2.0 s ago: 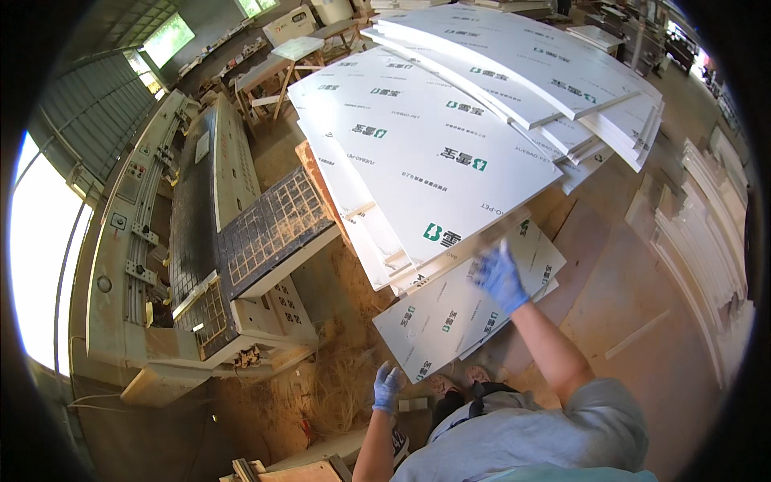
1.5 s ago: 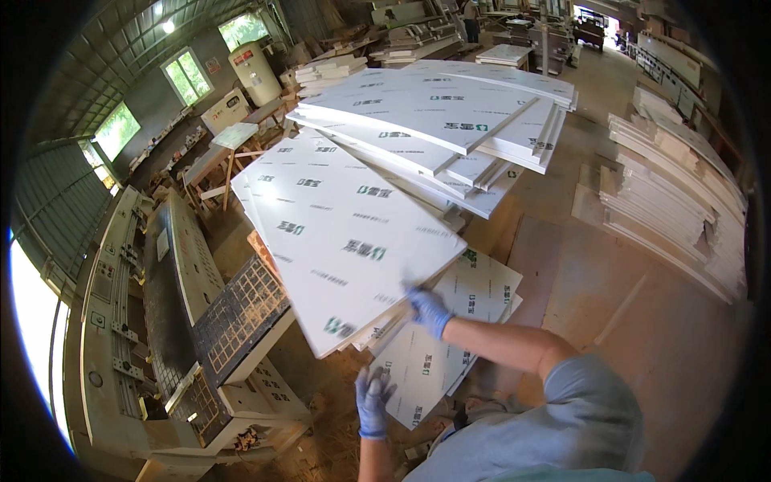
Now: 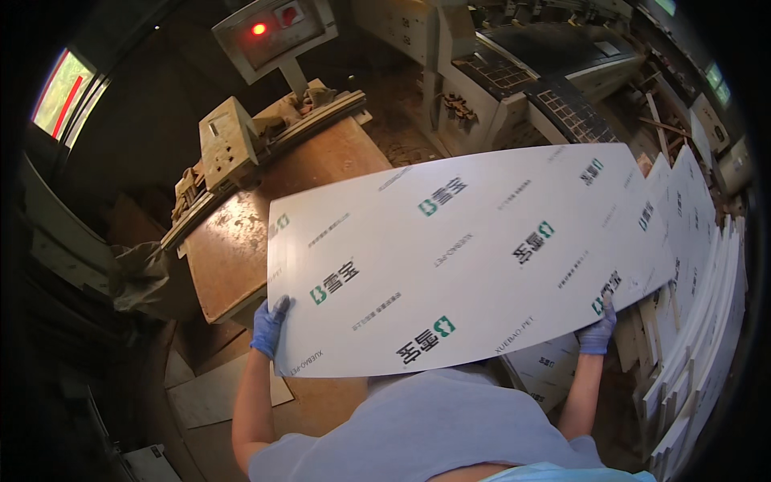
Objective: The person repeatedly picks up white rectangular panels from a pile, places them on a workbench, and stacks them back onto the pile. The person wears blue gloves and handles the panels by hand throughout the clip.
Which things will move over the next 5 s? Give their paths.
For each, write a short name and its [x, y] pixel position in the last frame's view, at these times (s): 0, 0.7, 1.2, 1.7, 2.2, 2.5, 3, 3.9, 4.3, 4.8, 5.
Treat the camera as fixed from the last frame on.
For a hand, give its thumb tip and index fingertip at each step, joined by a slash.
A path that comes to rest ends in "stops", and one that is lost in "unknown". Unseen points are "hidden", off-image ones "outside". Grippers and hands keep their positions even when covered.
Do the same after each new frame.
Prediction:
white printed rectangular panel: [464, 253] [487, 210] [481, 207] [478, 197] [468, 192] [462, 191] [464, 162] [476, 157] stops
left hand: [286, 296]/[287, 297] [342, 333]/[304, 330] [383, 351]/[347, 329] unknown
right hand: [610, 293]/[599, 278] [562, 225]/[550, 221] [546, 230]/[534, 230] [491, 261]/[477, 268] [501, 248]/[495, 252] [540, 204]/[535, 206] [548, 171]/[544, 179] [518, 194]/[544, 201] [519, 190]/[545, 198] [515, 196]/[547, 205] [517, 196]/[541, 205]

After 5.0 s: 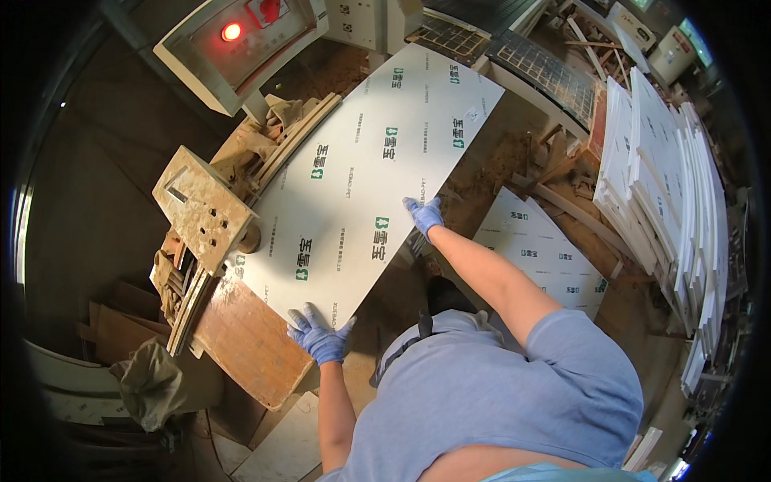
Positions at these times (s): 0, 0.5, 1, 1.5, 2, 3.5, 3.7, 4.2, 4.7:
white printed rectangular panel: [364, 178] [363, 180] [363, 180] [359, 178] [354, 187] [318, 273] [288, 314] [250, 338] [246, 336]

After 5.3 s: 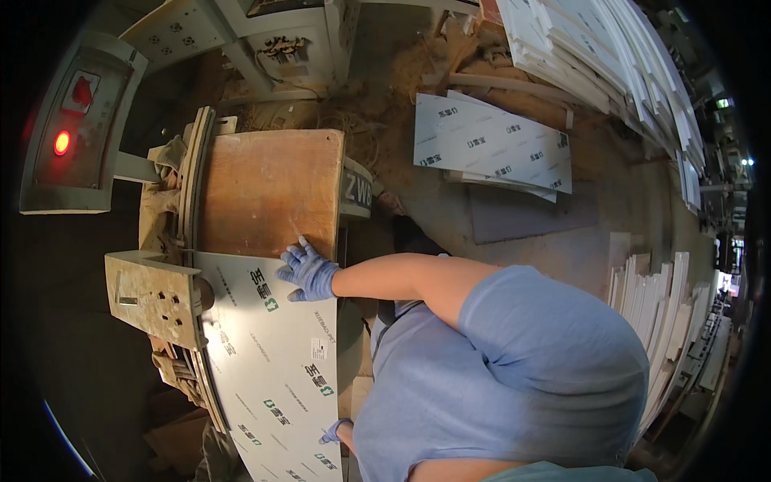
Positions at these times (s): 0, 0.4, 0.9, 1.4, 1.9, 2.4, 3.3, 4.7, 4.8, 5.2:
white printed rectangular panel: [275, 386] [278, 374] [271, 349] [273, 349] [274, 373] [272, 396] [276, 388] [297, 297] stops
left hand: [309, 425]/[311, 411] [299, 370]/[304, 359] [290, 334]/[297, 327] [288, 334]/[297, 327] [295, 374]/[302, 364] [321, 433]/[330, 421] [327, 441]/[327, 430] [219, 368]/[217, 359] [215, 362]/[213, 353] [214, 355]/[214, 343]
right hand: [291, 298]/[281, 271] [294, 301]/[284, 275] [295, 298]/[282, 275] [294, 297]/[282, 273] [296, 295]/[285, 270] [298, 282]/[284, 258] [311, 267]/[312, 235] [389, 313]/[376, 298] [371, 329]/[361, 312] [328, 351]/[318, 339]

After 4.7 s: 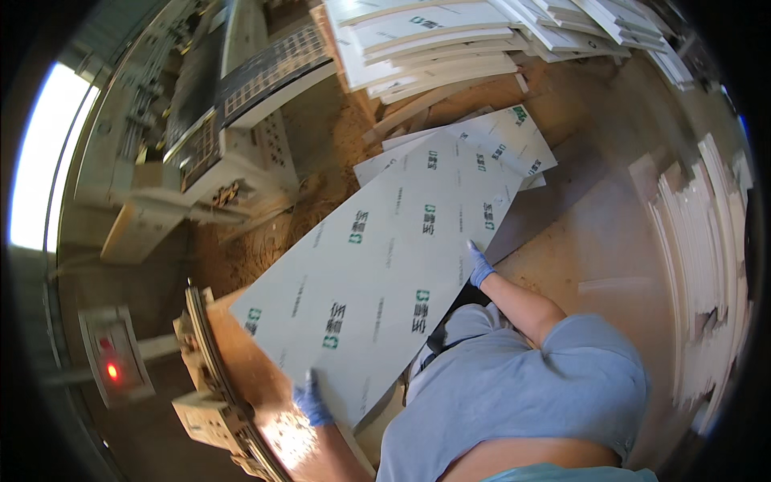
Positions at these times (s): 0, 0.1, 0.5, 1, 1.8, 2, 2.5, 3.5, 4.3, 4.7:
white printed rectangular panel: [385, 265] [380, 272] [378, 280] [552, 394] stops
white printed rectangular panel: [392, 14] [392, 14] [392, 14] [392, 14] outside outside [250, 58] [264, 472] outside [239, 479]
left hand: [312, 370]/[306, 367] [306, 360]/[300, 357] [304, 350]/[300, 343] [274, 301]/[265, 284] [253, 77]/[261, 94] [183, 171]/[207, 169] [205, 357]/[217, 333] outside outside outside
right hand: [469, 237]/[452, 240] [463, 255]/[447, 255] [434, 310]/[417, 311] [463, 244]/[465, 240] [521, 39]/[517, 40] [535, 106]/[515, 119] [332, 245]/[324, 244] [289, 450]/[281, 436] [312, 351]/[323, 348] [307, 341]/[320, 333]

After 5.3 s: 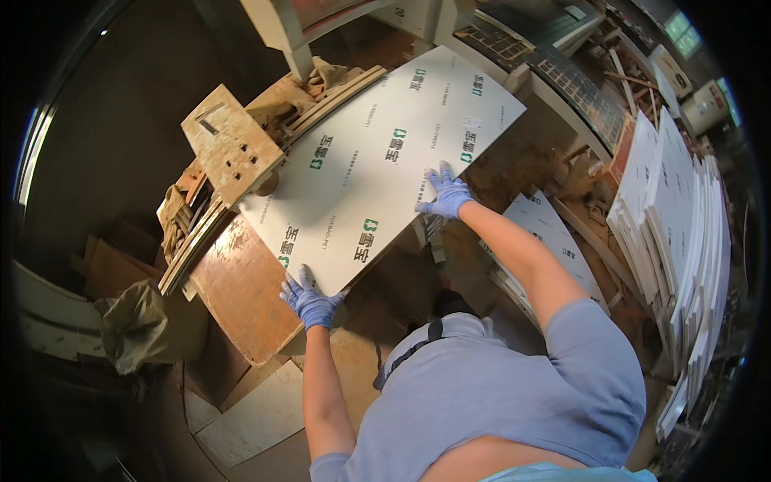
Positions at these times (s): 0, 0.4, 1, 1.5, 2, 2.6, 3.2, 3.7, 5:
white printed rectangular panel: [385, 163] [387, 156] [382, 152] [382, 150] [382, 150] [382, 148] [384, 146] [383, 148] [256, 276]
right hand: [418, 209]/[430, 170] [416, 204]/[428, 167] [415, 201]/[426, 166] [415, 200]/[425, 165] [415, 199]/[426, 163] [415, 196]/[426, 161] [417, 193]/[431, 160] [470, 131]/[461, 132] [357, 227]/[366, 198]

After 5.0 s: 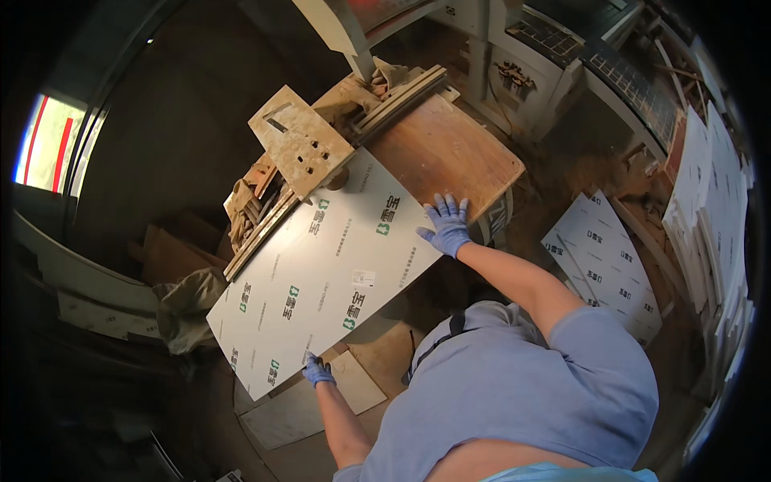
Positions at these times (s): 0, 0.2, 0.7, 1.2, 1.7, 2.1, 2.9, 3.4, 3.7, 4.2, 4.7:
white printed rectangular panel: [319, 271] [316, 273] [314, 274] [314, 276] [313, 276] [314, 279] [311, 277] [307, 282] [303, 285] [305, 288] [314, 281]
left hand: [308, 352]/[307, 357] [304, 353]/[306, 356] [298, 341]/[308, 356] [300, 348]/[310, 362] [299, 349]/[311, 363] [299, 349]/[311, 365] [299, 348]/[313, 362] [302, 342]/[314, 358] [303, 343]/[315, 353] [282, 359]/[284, 360] [279, 381]/[283, 383]
right hand: [419, 231]/[429, 205] [413, 228]/[422, 203] stops

